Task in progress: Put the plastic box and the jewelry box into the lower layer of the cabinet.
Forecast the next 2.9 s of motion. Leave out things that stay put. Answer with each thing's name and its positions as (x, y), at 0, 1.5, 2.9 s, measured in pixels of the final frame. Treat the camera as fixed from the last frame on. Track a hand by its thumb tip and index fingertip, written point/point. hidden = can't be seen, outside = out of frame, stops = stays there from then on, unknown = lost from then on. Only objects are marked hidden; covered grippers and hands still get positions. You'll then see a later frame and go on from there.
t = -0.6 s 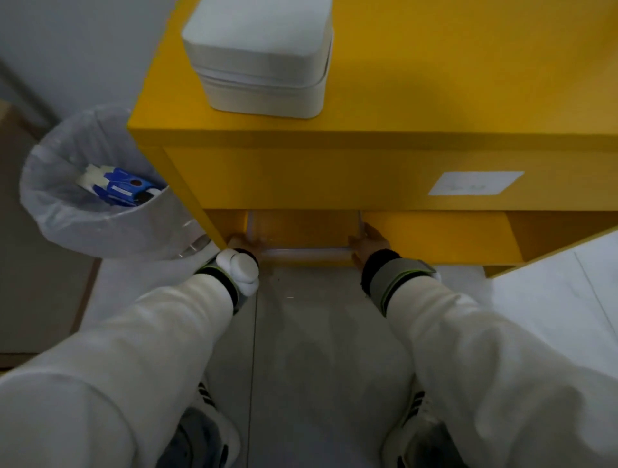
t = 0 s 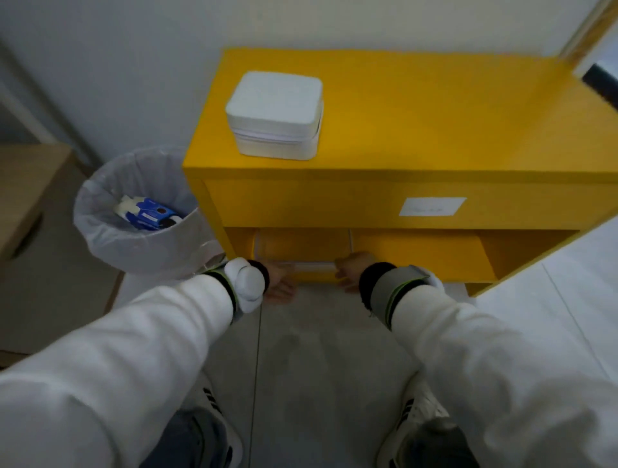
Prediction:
white zippered jewelry box: (276, 114) (316, 142) (297, 252)
left hand: (297, 271)/(294, 290) (271, 128)/(265, 140) (270, 238)/(260, 242)
right hand: (336, 262)/(341, 267) (352, 138)/(371, 133) (311, 248)/(313, 253)

